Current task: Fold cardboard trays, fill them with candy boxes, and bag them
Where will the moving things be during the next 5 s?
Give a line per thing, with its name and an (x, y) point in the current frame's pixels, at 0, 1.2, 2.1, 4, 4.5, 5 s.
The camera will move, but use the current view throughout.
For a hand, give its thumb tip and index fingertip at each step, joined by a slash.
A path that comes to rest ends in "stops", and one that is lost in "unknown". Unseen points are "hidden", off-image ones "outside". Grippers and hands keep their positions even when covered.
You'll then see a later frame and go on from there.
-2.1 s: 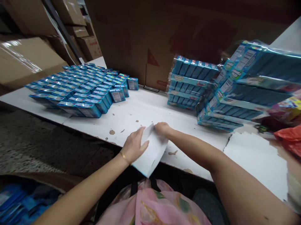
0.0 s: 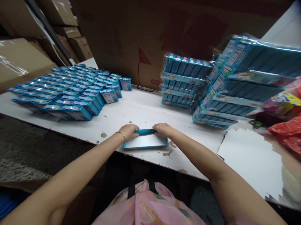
blue and white cardboard tray: (146, 140) (135, 142) (132, 140) (132, 144) stops
bunch of blue candy boxes: (109, 96) (109, 96) (103, 97) (109, 114) stops
bunch of blue candy boxes: (79, 112) (79, 112) (79, 112) (82, 115) (84, 114) (94, 130)
left hand: (137, 135)/(138, 130) (120, 149)/(122, 143) (123, 135)/(120, 124) (90, 120)/(74, 109) (95, 123)/(82, 112) (104, 142)/(90, 127)
right hand: (156, 133)/(155, 131) (141, 118)/(139, 119) (103, 101)/(102, 89) (91, 121)/(82, 105) (86, 122)/(80, 108) (96, 139)/(87, 114)

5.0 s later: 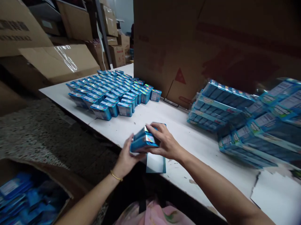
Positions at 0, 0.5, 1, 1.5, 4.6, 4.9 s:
blue and white cardboard tray: (156, 159) (159, 160) (162, 156) stops
bunch of blue candy boxes: (144, 141) (158, 142) (163, 149) stops
bunch of blue candy boxes: (125, 108) (125, 108) (123, 109) (120, 110) (175, 177) (175, 177)
clear plastic bag: hidden hidden hidden hidden (299, 186) (236, 144)
left hand: (141, 151)/(132, 133) (149, 162)/(151, 149) (132, 136)/(128, 126) (133, 140)/(132, 132) (240, 196)/(233, 181) (231, 177)/(214, 154)
right hand: (146, 150)/(145, 125) (155, 153)/(151, 136) (119, 110)/(125, 98) (117, 113)/(118, 102) outside/(300, 195) (245, 154)/(234, 154)

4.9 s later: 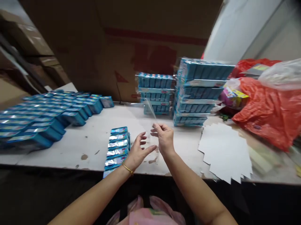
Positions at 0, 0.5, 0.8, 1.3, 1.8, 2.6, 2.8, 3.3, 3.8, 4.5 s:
clear plastic bag: (151, 119) (132, 130) (121, 138) (120, 134) (114, 127) (118, 120) (117, 120) (120, 129) (118, 127) (116, 125)
left hand: (155, 145)/(148, 134) (133, 139)/(136, 140) (112, 136)/(112, 144) (109, 150)/(109, 143) (101, 132)/(99, 129) (112, 135)/(111, 132) (112, 136)/(112, 134) (108, 148)/(102, 141) (109, 139)/(111, 140) (109, 135)/(108, 137)
right hand: (156, 123)/(155, 127) (133, 140)/(135, 126) (133, 151)/(128, 149) (116, 147)/(127, 150) (135, 128)/(135, 132) (128, 130)/(128, 130) (130, 132)/(130, 132) (132, 142)/(135, 136) (130, 134)/(128, 137) (128, 131)/(126, 134)

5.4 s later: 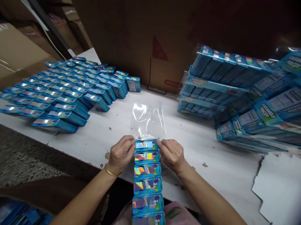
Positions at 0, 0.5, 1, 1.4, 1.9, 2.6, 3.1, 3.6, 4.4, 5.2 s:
blue and white cardboard tray: (148, 179) (148, 179) (148, 179) (148, 179) (148, 179) (148, 179) (148, 179) (148, 179) (146, 157) (146, 146)
bunch of blue candy boxes: (147, 151) (147, 151) (147, 151) (147, 151) (147, 151) (147, 151) (147, 151) (147, 151) (148, 137) (144, 130)
bunch of blue candy boxes: (148, 177) (148, 177) (148, 177) (148, 177) (148, 177) (148, 177) (148, 177) (148, 177) (147, 158) (144, 148)
bunch of blue candy boxes: (149, 211) (149, 211) (149, 211) (149, 211) (149, 211) (149, 211) (149, 211) (149, 211) (146, 178) (145, 162)
clear plastic bag: (148, 122) (145, 124) (143, 123) (142, 128) (145, 135) (147, 133) (147, 148) (148, 161) (146, 147) (144, 140)
left hand: (134, 144)/(135, 145) (132, 157)/(133, 155) (133, 151)/(132, 153) (133, 162)/(132, 162) (134, 161)/(133, 158) (134, 165)/(133, 168) (133, 184)/(131, 181) (130, 204)/(132, 204) (129, 181)/(127, 186) (131, 176)/(130, 178)
right hand: (161, 145)/(158, 142) (160, 162)/(155, 159) (161, 149)/(163, 148) (161, 155)/(161, 157) (165, 152)/(164, 155) (166, 162)/(166, 165) (167, 184)/(169, 186) (169, 205)/(170, 207) (163, 178)/(164, 180) (146, 189)/(140, 183)

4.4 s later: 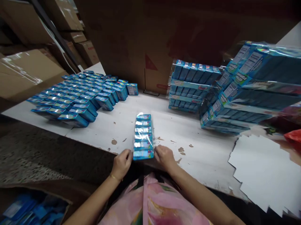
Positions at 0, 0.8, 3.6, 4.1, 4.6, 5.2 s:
blue and white cardboard tray: (143, 139) (143, 132) (204, 68) stops
bunch of blue candy boxes: (143, 121) (141, 114) hidden hidden hidden hidden
bunch of blue candy boxes: (143, 134) (142, 125) hidden hidden hidden hidden
bunch of blue candy boxes: (143, 150) (143, 138) hidden hidden hidden hidden
clear plastic bag: (143, 135) (142, 130) (208, 53) stops
white die-cut cardboard tray blank: (263, 172) (263, 172) (258, 164) (180, 155) (147, 140) (148, 140)
right hand: (156, 152)/(157, 154) (144, 160)/(139, 156) (247, 196)/(244, 175) (183, 195)/(176, 183) (148, 177)/(142, 170) (163, 174)/(158, 160)

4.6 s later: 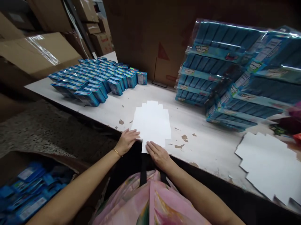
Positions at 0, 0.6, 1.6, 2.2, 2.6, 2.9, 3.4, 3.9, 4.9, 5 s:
white die-cut cardboard tray blank: (151, 124) (153, 124) (152, 123) (148, 122) (147, 118) (148, 118) (147, 116) (150, 117) (143, 140) (143, 141)
left hand: (137, 138)/(141, 137) (146, 134)/(142, 138) (146, 138)/(142, 140) (149, 137)/(147, 139) (150, 139)/(147, 140) (150, 133)/(147, 136) (147, 132)/(150, 129) (148, 139)/(148, 139) (137, 121)/(142, 117) (137, 121)/(143, 117)
right hand: (151, 153)/(145, 147) (165, 153)/(161, 140) (160, 139)/(159, 141) (151, 144)/(152, 139) (154, 142)/(150, 135) (154, 135)/(153, 135) (161, 135)/(154, 128) (158, 135)/(152, 128) (155, 123)/(149, 122) (154, 124)/(148, 124)

